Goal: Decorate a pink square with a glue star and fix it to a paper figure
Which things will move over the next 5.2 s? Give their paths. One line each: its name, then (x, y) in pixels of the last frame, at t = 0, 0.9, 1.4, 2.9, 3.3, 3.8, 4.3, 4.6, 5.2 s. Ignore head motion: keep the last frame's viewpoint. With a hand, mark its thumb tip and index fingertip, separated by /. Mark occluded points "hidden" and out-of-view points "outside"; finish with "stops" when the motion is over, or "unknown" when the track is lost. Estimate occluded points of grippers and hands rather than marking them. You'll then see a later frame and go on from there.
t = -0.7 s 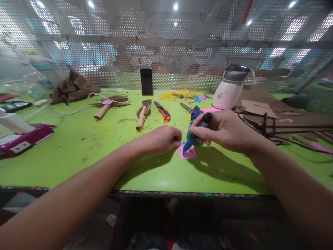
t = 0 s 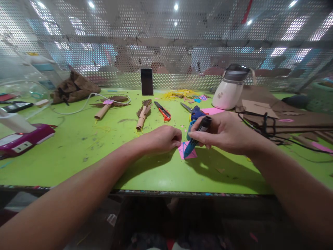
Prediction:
black pen with blue-coated tip: (197, 137) (206, 121) (196, 128) (205, 142) (201, 146) stops
left hand: (178, 145)/(178, 147) (173, 145)/(170, 147) (173, 147)/(174, 147) (174, 156)/(176, 152) stops
right hand: (190, 139)/(193, 144) (202, 114)/(205, 122) (191, 120)/(195, 126) (209, 136)/(209, 139) (206, 140)/(205, 141) (201, 141)/(202, 143) (201, 138)/(202, 141) stops

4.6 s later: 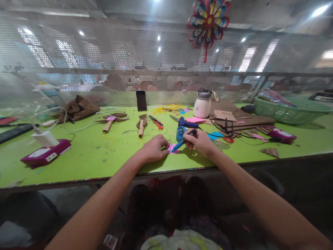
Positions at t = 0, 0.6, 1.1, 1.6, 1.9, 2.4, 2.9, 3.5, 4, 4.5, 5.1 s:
black pen with blue-coated tip: (184, 141) (184, 141) (186, 138) (187, 138) (186, 139) (188, 138) (186, 139) (187, 138) (192, 134) (189, 122) (197, 121)
right hand: (184, 136)/(186, 138) (183, 135)/(185, 139) (186, 133)/(188, 136) (186, 133)/(189, 136) (186, 135)/(187, 137) (188, 132)/(190, 136) (186, 135)/(187, 137) (187, 134)/(188, 136) (193, 130)/(194, 132) (186, 119)/(191, 124) (198, 115)/(201, 122)

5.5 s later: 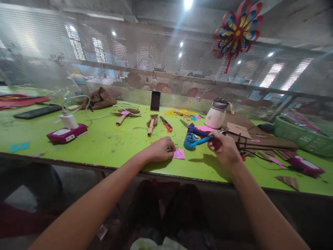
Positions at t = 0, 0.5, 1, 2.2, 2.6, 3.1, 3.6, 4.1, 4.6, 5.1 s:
black pen with blue-coated tip: (206, 140) (196, 147) (200, 144) (194, 145) stops
right hand: (212, 133)/(211, 136) (198, 144)/(199, 145) (202, 140)/(202, 142) (195, 143)/(196, 144) (192, 146)/(191, 145) stops

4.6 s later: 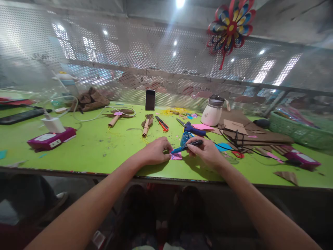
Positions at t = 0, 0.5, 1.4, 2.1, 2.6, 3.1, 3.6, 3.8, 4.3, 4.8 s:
black pen with blue-coated tip: (186, 147) (188, 146) (209, 133) (200, 128) (197, 140) (187, 145) (187, 145) (189, 146) (187, 146) (192, 145)
right hand: (188, 146)/(188, 146) (190, 145)/(189, 145) (213, 128)/(213, 130) (200, 124)/(201, 127) (201, 133)/(201, 137) (188, 142)/(189, 143) (188, 143)/(189, 144) (189, 142)/(190, 144) (187, 143)/(188, 144) (192, 142)/(193, 143)

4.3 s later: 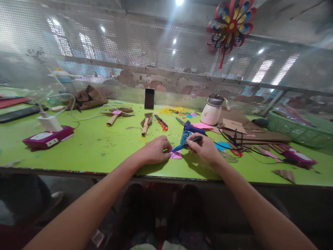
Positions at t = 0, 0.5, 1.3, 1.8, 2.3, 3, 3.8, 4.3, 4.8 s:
black pen with blue-coated tip: (187, 144) (192, 144) (192, 144) (191, 144) (199, 139) (191, 127) (204, 123) (192, 141) (190, 142)
right hand: (187, 142)/(188, 143) (192, 141)/(192, 142) (193, 142)/(193, 143) (193, 141)/(192, 142) (201, 135)/(201, 137) (191, 127)/(191, 130) (208, 118)/(208, 121) (193, 136)/(194, 139) (190, 138)/(192, 140)

